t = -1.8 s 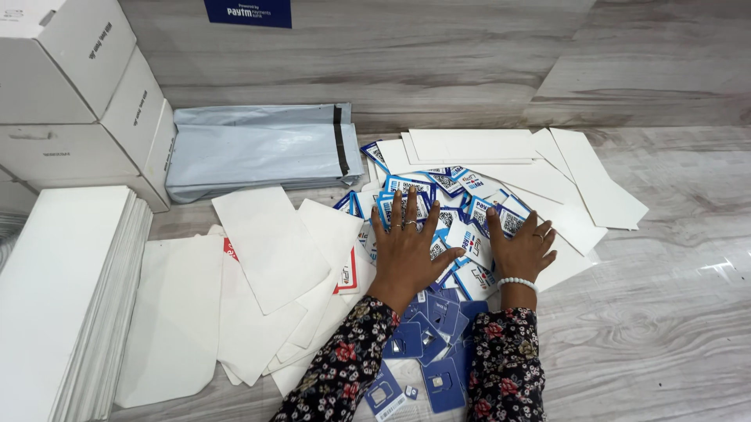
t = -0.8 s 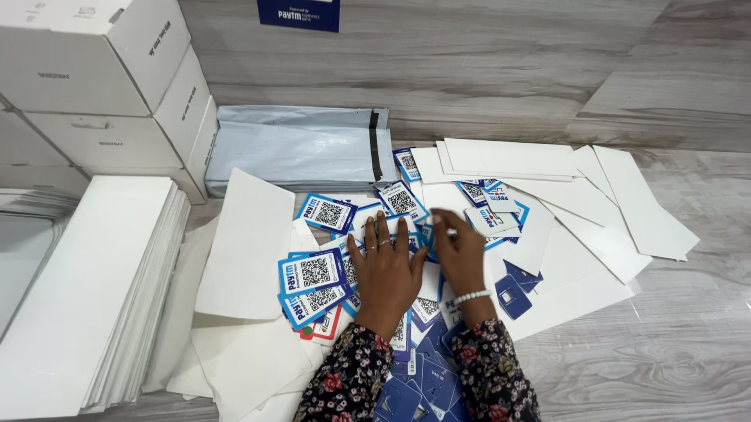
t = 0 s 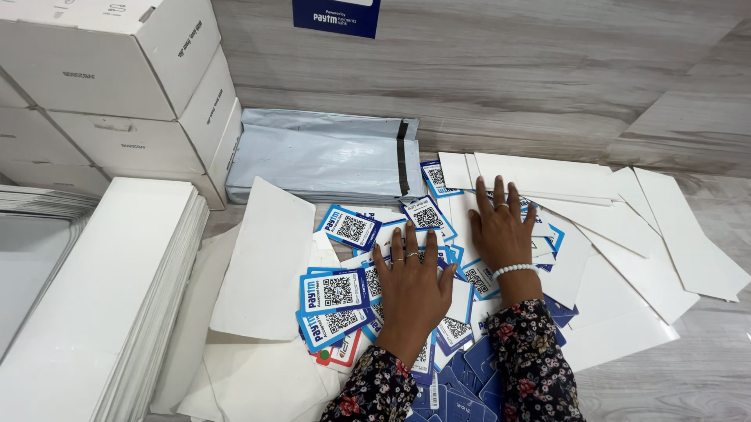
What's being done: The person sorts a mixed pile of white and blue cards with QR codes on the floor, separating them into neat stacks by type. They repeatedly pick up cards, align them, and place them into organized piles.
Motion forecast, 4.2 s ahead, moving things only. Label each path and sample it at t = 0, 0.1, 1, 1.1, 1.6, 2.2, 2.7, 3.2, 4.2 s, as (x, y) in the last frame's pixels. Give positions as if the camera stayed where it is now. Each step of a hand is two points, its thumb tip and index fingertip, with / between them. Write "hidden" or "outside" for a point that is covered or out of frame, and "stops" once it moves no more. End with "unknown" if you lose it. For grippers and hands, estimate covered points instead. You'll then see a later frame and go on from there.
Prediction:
stack of long white cards: (544, 178) (544, 178) (544, 178) (540, 174) (538, 164) (563, 141) (518, 182) (481, 221) (401, 228)
left hand: (452, 264)/(430, 232) (451, 264)/(429, 232) (452, 262)/(428, 231) (451, 262)/(429, 230) (452, 260)/(428, 228) (457, 256)/(430, 221) (419, 237)/(444, 213) (452, 262)/(455, 240) (398, 225)/(404, 213)
right hand: (471, 211)/(478, 184) (473, 210)/(481, 182) (455, 201)/(466, 178) (455, 202)/(466, 179) (475, 189)/(483, 161) (574, 146)/(563, 137) (564, 158)/(594, 135) (517, 173)/(583, 98) (470, 225)/(505, 215)

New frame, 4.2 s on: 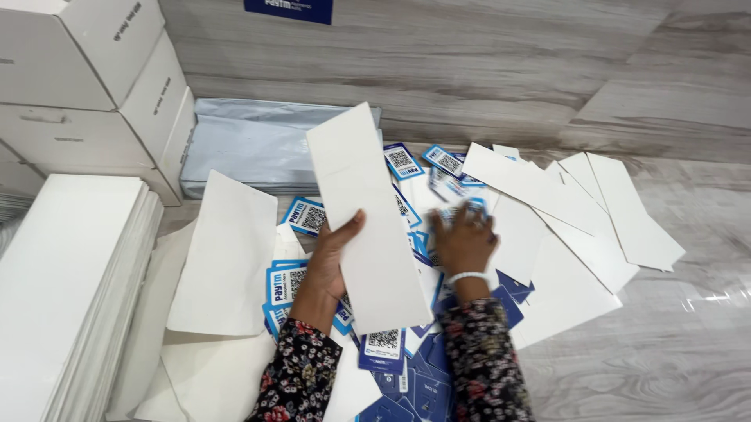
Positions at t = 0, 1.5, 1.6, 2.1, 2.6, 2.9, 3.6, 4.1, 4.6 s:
stack of long white cards: (367, 219) (383, 230) (385, 229) (395, 228) (385, 230) (379, 229) (429, 279) (422, 287) (413, 277)
small bunch of long white cards: hidden (532, 185) (574, 165) (399, 223) hidden hidden hidden hidden hidden
left hand: (362, 216)/(368, 203) (377, 218)/(378, 209) (377, 214)/(378, 208) (380, 211)/(370, 194) (366, 210)/(357, 182) (361, 206)/(353, 182) (418, 242)/(420, 209) (420, 244)/(422, 211) (410, 237)/(409, 209)
right hand: (435, 214)/(469, 202) (545, 199)/(568, 207) (581, 191)/(602, 205) (425, 218)/(436, 202) (387, 276)/(430, 203) (388, 350)/(386, 226) (543, 190)/(527, 166) (541, 192)/(495, 176) (620, 259)/(621, 265)

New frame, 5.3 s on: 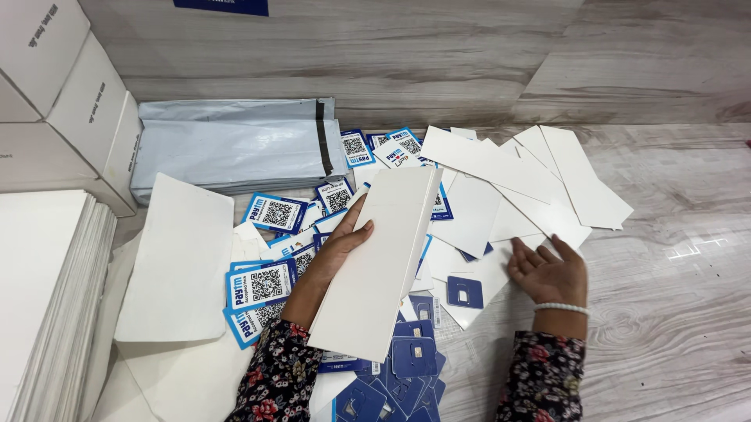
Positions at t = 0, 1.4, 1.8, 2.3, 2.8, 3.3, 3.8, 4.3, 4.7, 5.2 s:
stack of long white cards: (378, 263) (387, 271) (387, 270) (388, 270) (385, 266) (382, 264) (364, 264) (375, 235) (359, 231) (349, 217)
fanned bunch of long white cards: (534, 185) (488, 171) (470, 178) (461, 182) (554, 129) (375, 165) (362, 211) (333, 213) hidden hidden
left hand: (372, 227)/(370, 196) (385, 224)/(380, 195) (385, 226)/(381, 197) (386, 227)/(381, 199) (380, 227)/(377, 197) (348, 201)/(326, 184) (330, 198)/(315, 186) (348, 202)/(337, 189) (327, 196)/(322, 178) (327, 199)/(317, 173)
right hand: (552, 240)/(538, 251) (496, 225)/(523, 213) (482, 214)/(523, 215) (479, 221)/(536, 222) (582, 186)/(618, 182) (510, 200)/(505, 197) (438, 225)/(450, 200) (414, 236)/(432, 206) (401, 328)/(397, 257) (381, 322)/(368, 248)

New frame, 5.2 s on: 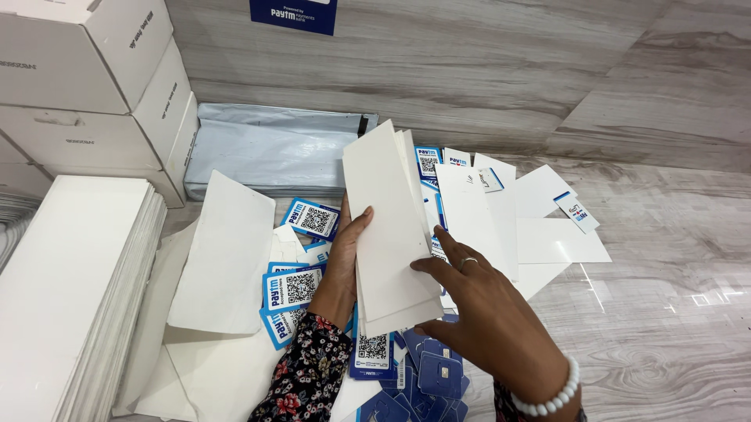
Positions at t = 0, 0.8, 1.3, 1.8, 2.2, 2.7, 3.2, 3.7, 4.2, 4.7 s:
stack of long white cards: (393, 230) (402, 234) (446, 161) (467, 194) (465, 187) (445, 170) (205, 220) (3, 279) (42, 284) (38, 261)
left hand: (372, 210)/(361, 183) (388, 219)/(370, 183) (414, 210)/(380, 141) (428, 212)/(429, 188) (422, 214)/(420, 204) (396, 196)/(392, 185) (202, 236)/(140, 210) outside outside (36, 258)/(9, 277)
right hand: (420, 337)/(413, 262) (433, 220)/(443, 201) (453, 219)/(465, 188) (459, 229)/(466, 203) (440, 234)/(450, 211) (424, 225)/(430, 200) (230, 283)/(221, 261) (68, 305)/(78, 309) (55, 320)/(133, 254) (37, 299)/(119, 242)

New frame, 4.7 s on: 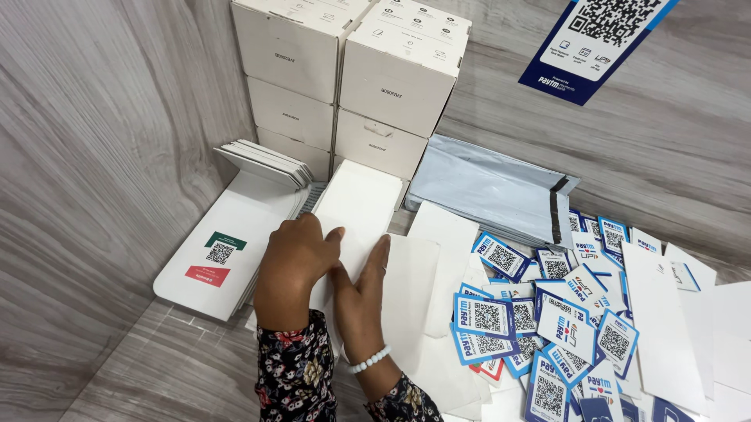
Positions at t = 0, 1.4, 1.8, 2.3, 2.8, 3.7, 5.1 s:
stack of long white cards: (343, 234) (351, 239) (337, 262) stops
long white card: (662, 322) (662, 322) (662, 322) (665, 325) (727, 328) (615, 311) hidden
long white card: hidden (714, 322) (714, 322) (714, 322) (712, 326) (708, 333) (615, 319)
left hand: (341, 232)/(313, 238) (388, 261)/(333, 193) (396, 251)/(342, 184) (625, 382)/(615, 311) (632, 347)/(626, 327) (615, 343)/(607, 312) (619, 333)/(591, 283)
right hand: (334, 261)/(384, 236) (499, 273)/(543, 251) (641, 329)/(691, 331) (655, 362)/(723, 377) (747, 368)/(743, 365) (670, 367)/(747, 389) (647, 372)/(647, 401)

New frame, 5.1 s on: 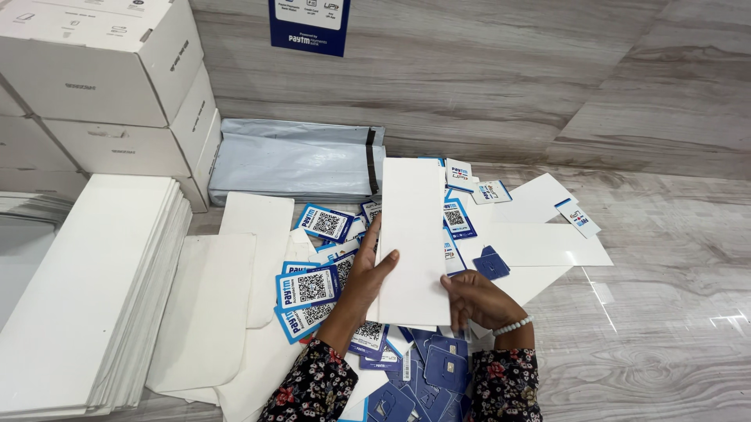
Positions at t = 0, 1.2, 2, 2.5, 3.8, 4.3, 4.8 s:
long white card: (413, 240) (411, 249) (415, 249) (415, 251) (411, 261) (372, 291) hidden
long white card: (542, 245) (541, 250) (544, 249) (540, 243) (516, 355) (606, 349) (363, 326)
left hand: (403, 253)/(383, 216) (399, 257)/(388, 222) (402, 257)/(391, 221) (403, 257)/(393, 220) (398, 277)/(383, 232) (352, 309)/(341, 263) (354, 311)/(346, 272)
right hand: (446, 277)/(451, 300) (489, 259)/(536, 263) (488, 252)/(535, 261) (493, 241)/(525, 225) (568, 329)/(571, 330) (716, 394)/(722, 394) (419, 279)/(428, 267)

